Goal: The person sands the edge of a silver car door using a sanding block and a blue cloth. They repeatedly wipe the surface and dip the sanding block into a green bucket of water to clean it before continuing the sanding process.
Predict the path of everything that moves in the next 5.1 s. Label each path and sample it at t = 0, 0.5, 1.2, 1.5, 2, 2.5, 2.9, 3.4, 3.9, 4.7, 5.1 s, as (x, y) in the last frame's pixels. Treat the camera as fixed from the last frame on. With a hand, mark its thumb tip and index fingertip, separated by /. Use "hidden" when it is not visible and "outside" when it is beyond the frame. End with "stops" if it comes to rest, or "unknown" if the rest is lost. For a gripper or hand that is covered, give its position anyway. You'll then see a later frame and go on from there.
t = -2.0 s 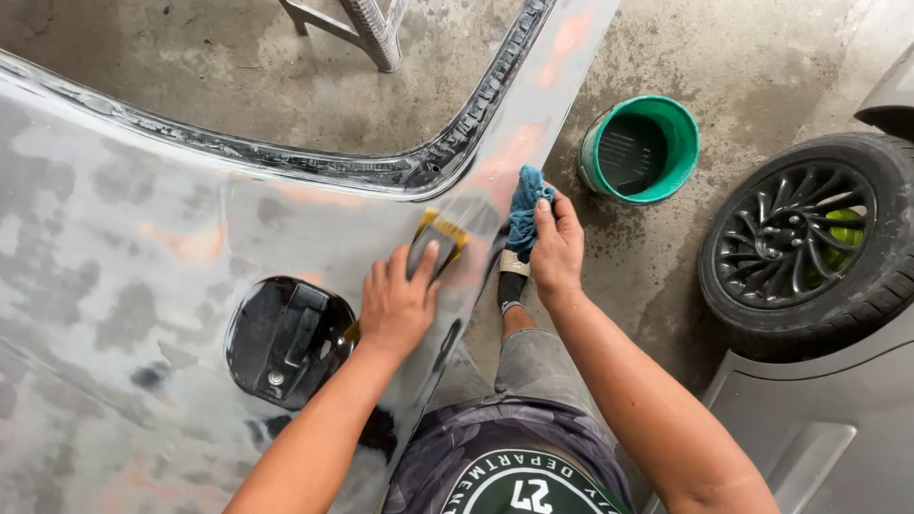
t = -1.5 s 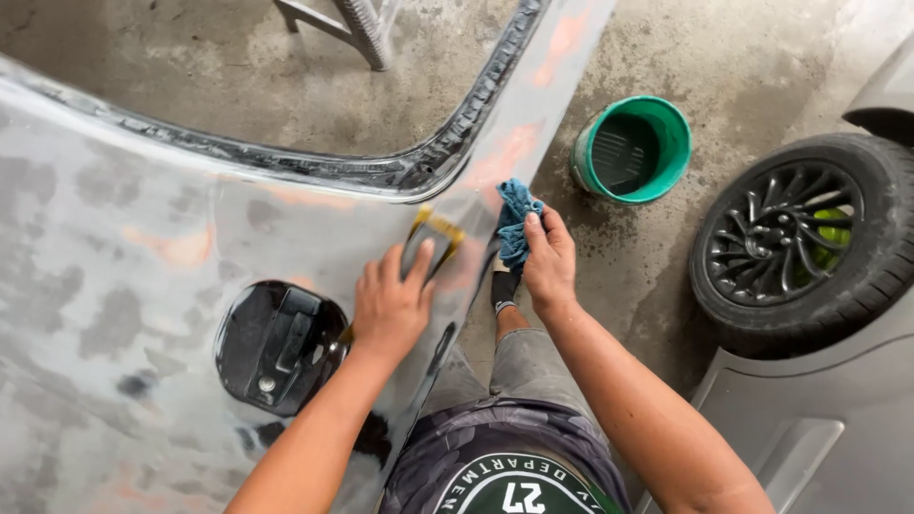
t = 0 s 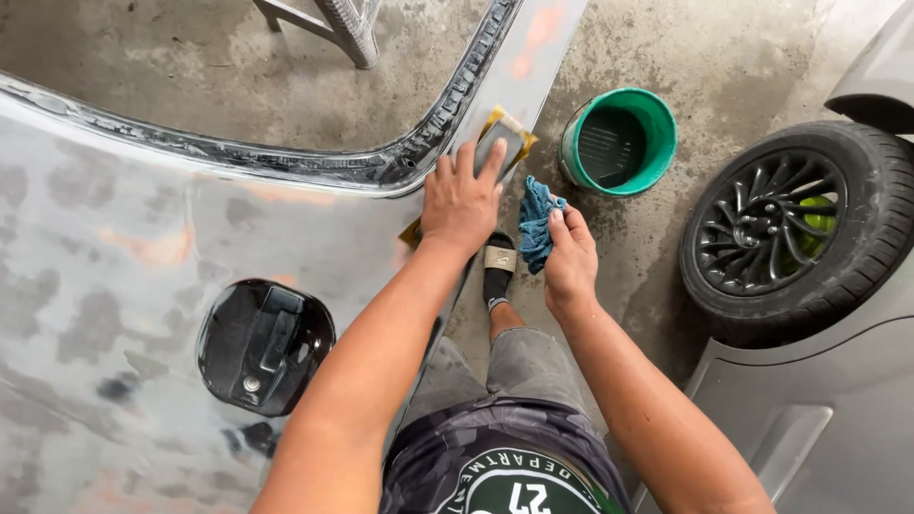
long gray sanding block with yellow ends: (471, 180) (452, 194) (348, 313) (352, 314) (386, 293) (468, 209) (481, 126) (483, 115) (472, 152) (521, 91) (506, 127)
blue cloth: (537, 221) (525, 220) (397, 273) (494, 113) (483, 174) (549, 162) (537, 160) (537, 156) (539, 161) (578, 161) (578, 130)
left hand: (498, 187)/(500, 142) (481, 200)/(481, 155) (378, 311)/(357, 274) (379, 315)/(359, 275) (411, 296)/(400, 256) (496, 219)/(494, 170) (506, 135)/(499, 81) (511, 115)/(502, 61) (501, 158)/(496, 108) (549, 99)/(553, 38) (537, 134)/(536, 77)
right hand: (557, 212)/(545, 198) (542, 210)/(533, 195) (404, 300)/(401, 261) (483, 151)/(489, 116) (493, 199)/(493, 173) (548, 181)/(550, 151) (533, 188)/(531, 157) (534, 188)/(532, 155) (538, 190)/(534, 156) (580, 160)/(575, 142) (579, 142)/(581, 117)

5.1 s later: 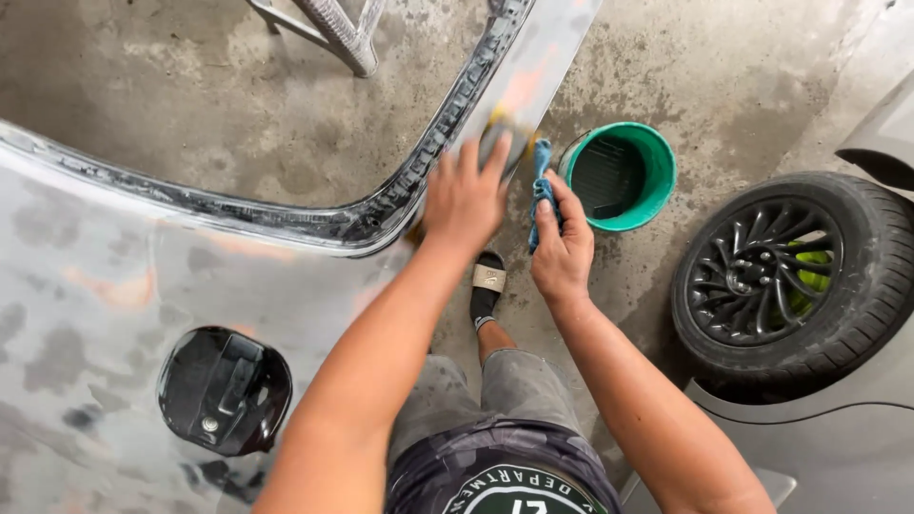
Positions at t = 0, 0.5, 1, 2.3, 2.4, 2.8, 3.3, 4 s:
long gray sanding block with yellow ends: (471, 181) (343, 370) (287, 391) (311, 439) (324, 430) (433, 377) (518, 340) (607, 275)
blue cloth: (541, 193) (472, 131) (352, 365) (473, 275) (476, 313) (592, 326) (692, 277) (732, 218)
left hand: (503, 190)/(503, 136) (375, 373)/(372, 333) (316, 389)/(276, 359) (328, 435)/(305, 394) (338, 423)/(320, 381) (443, 353)/(447, 318) (533, 316)/(522, 286) (633, 240)/(617, 217)
right hand: (541, 207)/(546, 179) (471, 152)/(475, 122) (386, 383)/(357, 356) (476, 288)/(481, 270) (487, 312)/(491, 294) (628, 336)/(624, 314) (714, 274)/(714, 259) (759, 248)/(762, 241)

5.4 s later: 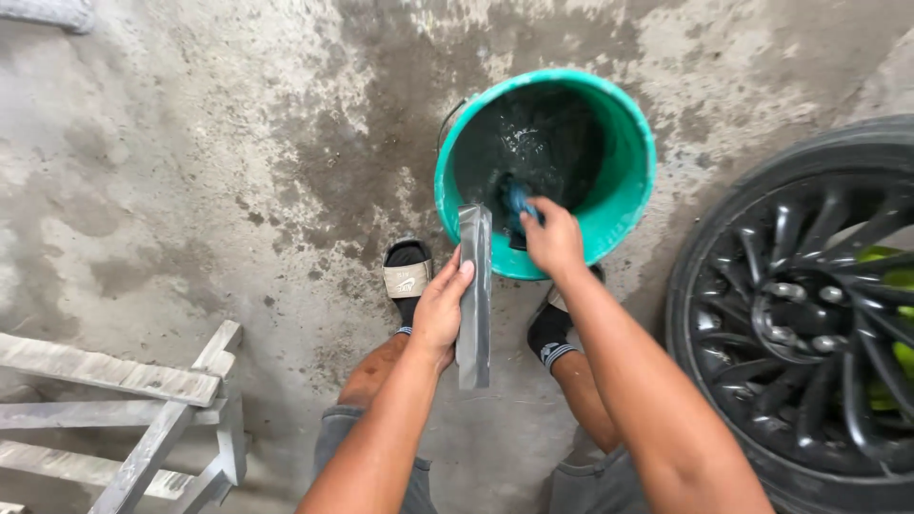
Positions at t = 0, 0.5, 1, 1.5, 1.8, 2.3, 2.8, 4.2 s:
long gray sanding block with yellow ends: (474, 297) (496, 320) (487, 315) outside outside outside outside outside
blue cloth: (518, 204) (523, 293) (525, 378) (637, 487) (727, 473) outside outside outside
left hand: (468, 266)/(469, 243) (490, 287)/(504, 274) (485, 284)/(484, 259) (567, 481)/(591, 422) outside outside/(603, 493) outside/(596, 485) outside
right hand: (525, 214)/(529, 203) (514, 281)/(531, 285) (513, 380)/(521, 385) outside/(652, 445) (736, 485)/(760, 424) outside outside outside

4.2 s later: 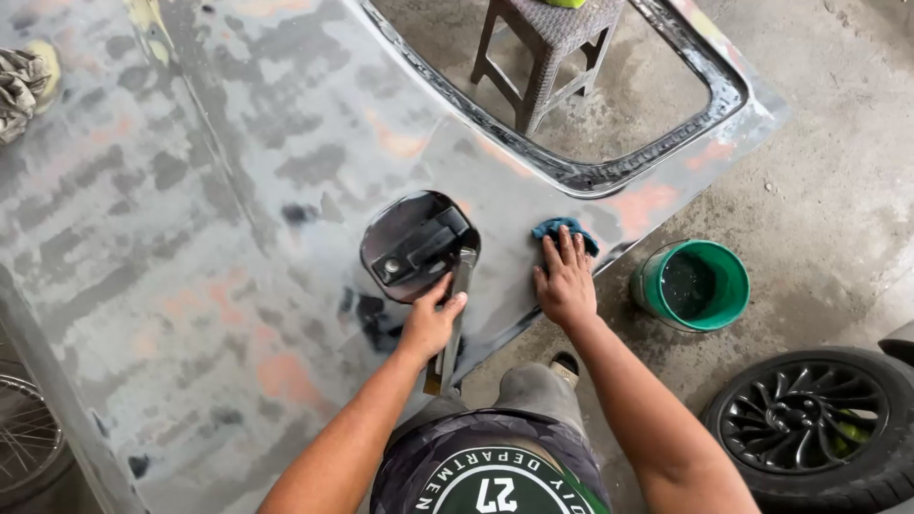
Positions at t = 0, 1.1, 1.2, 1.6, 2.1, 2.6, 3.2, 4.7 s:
long gray sanding block with yellow ends: (451, 321) (404, 279) (399, 282) (394, 335) (321, 397) (434, 347) (479, 325) (470, 320)
blue cloth: (563, 236) (403, 174) (470, 195) (563, 229) (402, 359) (567, 255) (612, 216) (587, 246)
left hand: (463, 294)/(450, 273) (398, 255)/(377, 239) (395, 265)/(375, 245) (405, 338)/(397, 302) (340, 401)/(332, 361) (452, 361)/(462, 329) (494, 342)/(506, 309) (483, 337)/(498, 303)
right hand: (536, 271)/(546, 234) (409, 211)/(395, 183) (481, 226)/(471, 199) (538, 260)/(551, 231) (395, 403)/(390, 366) (547, 278)/(559, 254) (595, 243)/(603, 220) (575, 274)/(578, 250)

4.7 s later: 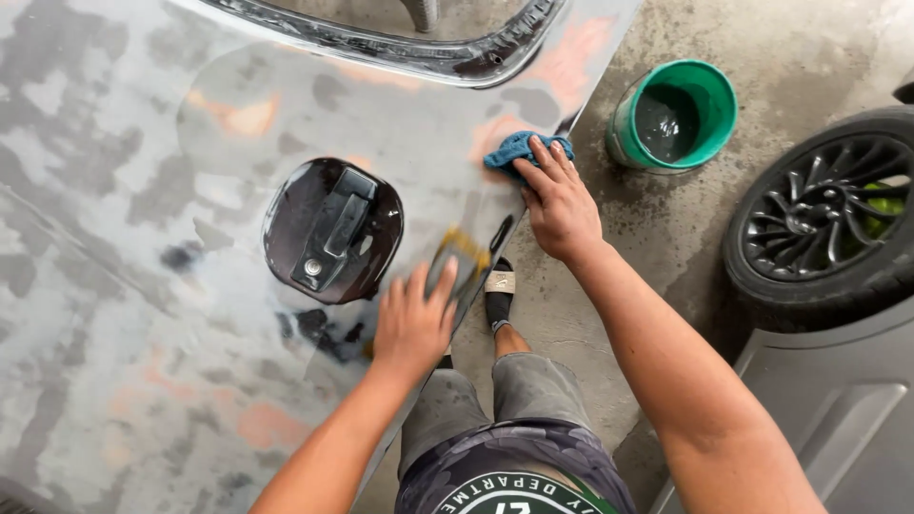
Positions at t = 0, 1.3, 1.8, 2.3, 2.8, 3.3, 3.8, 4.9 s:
long gray sanding block with yellow ends: (428, 296) (466, 239) (442, 283) (428, 321) (436, 323) (456, 271) (459, 216) (482, 202)
blue cloth: (526, 151) (533, 123) (543, 118) (547, 120) (553, 117) (538, 132) (532, 132) (532, 118)
left hand: (451, 307)/(451, 263) (492, 244)/(491, 198) (463, 294)/(464, 252) (454, 326)/(455, 284) (461, 330)/(463, 288) (478, 276)/(480, 232) (484, 221)/(481, 175) (501, 212)/(508, 163)
right hand: (525, 191)/(517, 161) (542, 153)/(531, 127) (545, 150)/(534, 124) (536, 164)/(533, 128) (536, 148)/(539, 132) (530, 162)/(528, 140) (524, 167)/(514, 135) (545, 141)/(521, 120)

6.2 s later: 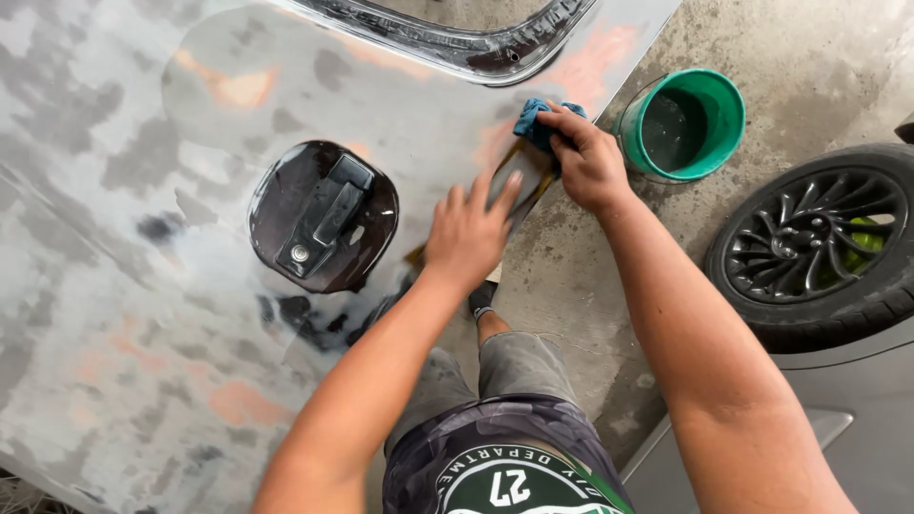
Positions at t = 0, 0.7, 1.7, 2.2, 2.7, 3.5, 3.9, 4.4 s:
long gray sanding block with yellow ends: (488, 211) (424, 299) (312, 377) (343, 357) (407, 286) (508, 153) (466, 213) (462, 240)
blue cloth: (546, 121) (544, 128) (397, 300) (417, 291) (537, 126) (619, 48) (607, 31) (607, 36)
left hand: (506, 223)/(518, 176) (446, 308)/(450, 267) (341, 379)/(329, 340) (368, 364)/(361, 323) (431, 299)/(427, 255) (532, 168)/(537, 118) (486, 231)/(491, 182) (484, 254)/(492, 203)
right hand: (553, 138)/(541, 114) (528, 162)/(530, 122) (400, 340)/(389, 299) (411, 337)/(406, 299) (525, 152)/(528, 123) (608, 81)/(613, 49) (595, 67)/(598, 36) (591, 78)/(593, 45)

